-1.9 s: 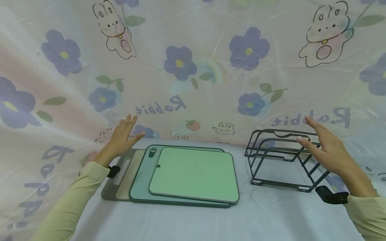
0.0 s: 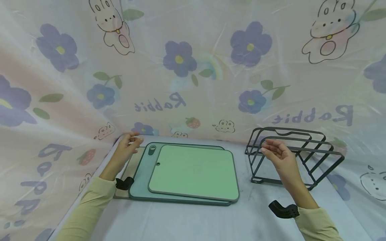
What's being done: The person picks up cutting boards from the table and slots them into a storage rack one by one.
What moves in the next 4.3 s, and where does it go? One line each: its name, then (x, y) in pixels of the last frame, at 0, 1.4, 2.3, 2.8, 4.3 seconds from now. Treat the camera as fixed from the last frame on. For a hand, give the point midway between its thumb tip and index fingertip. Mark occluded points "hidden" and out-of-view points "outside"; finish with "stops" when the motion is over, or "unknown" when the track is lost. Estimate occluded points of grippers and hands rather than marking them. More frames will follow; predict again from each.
left hand: (141, 136) (148, 153) (152, 161) (153, 165) (156, 167)
right hand: (267, 146) (243, 163) (240, 168) (240, 172) (237, 178)

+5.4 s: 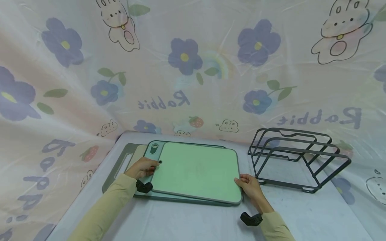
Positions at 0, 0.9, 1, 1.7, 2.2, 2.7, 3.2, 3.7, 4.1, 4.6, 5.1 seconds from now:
light green cutting board: (197, 171) (196, 171) (196, 171) (195, 170) (195, 167) (194, 164) (194, 158) (195, 154) (195, 153) (195, 150) (194, 143)
left hand: (159, 166) (158, 166) (158, 165) (156, 165) (156, 163) (154, 159) (152, 151) (150, 147) (151, 145) (149, 142) (147, 137)
right hand: (239, 179) (239, 178) (240, 178) (239, 175) (241, 173) (241, 169) (242, 163) (243, 157) (245, 154) (243, 152) (243, 146)

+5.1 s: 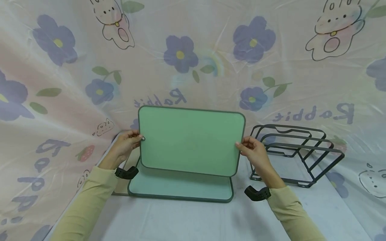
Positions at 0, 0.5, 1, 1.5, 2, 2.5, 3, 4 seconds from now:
light green cutting board: (191, 141) (191, 131) (196, 122) (203, 116) (208, 113) (213, 112) (217, 112) (242, 113)
left hand: (144, 136) (142, 127) (147, 120) (155, 113) (162, 112) (168, 111) (172, 110) (196, 109)
right hand: (240, 144) (241, 133) (247, 124) (254, 117) (257, 113) (260, 111) (263, 112) (287, 116)

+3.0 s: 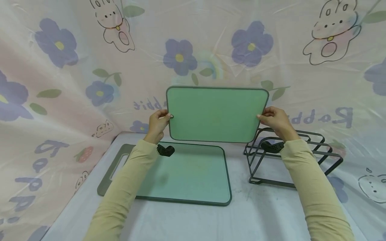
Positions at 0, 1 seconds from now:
light green cutting board: (216, 114) (241, 116)
left hand: (171, 113) (195, 112)
right hand: (262, 115) (285, 119)

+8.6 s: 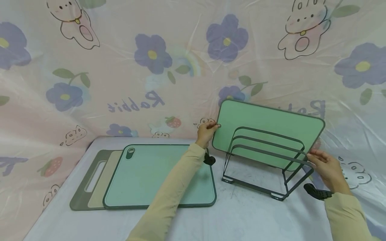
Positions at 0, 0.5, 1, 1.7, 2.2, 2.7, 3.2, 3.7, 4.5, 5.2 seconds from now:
left hand: (220, 124) (216, 122) (206, 118) (181, 121) (158, 129) (134, 139) (122, 149) (112, 158) (110, 167) (114, 171)
right hand: (311, 154) (326, 149) (342, 134) (312, 131) (263, 137) (233, 147) (212, 159) (208, 167) (212, 172) (212, 172)

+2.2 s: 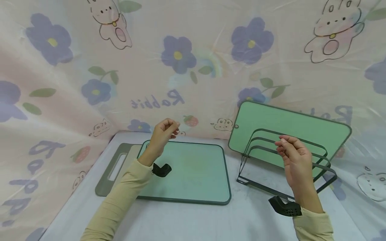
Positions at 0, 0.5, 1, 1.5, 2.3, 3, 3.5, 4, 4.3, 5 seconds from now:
left hand: (180, 126) (157, 134) (145, 143) (135, 151) (131, 160) (135, 163) (133, 166) (132, 169) (131, 170) (127, 166)
right hand: (284, 139) (253, 148) (229, 158) (224, 166) (227, 171) stops

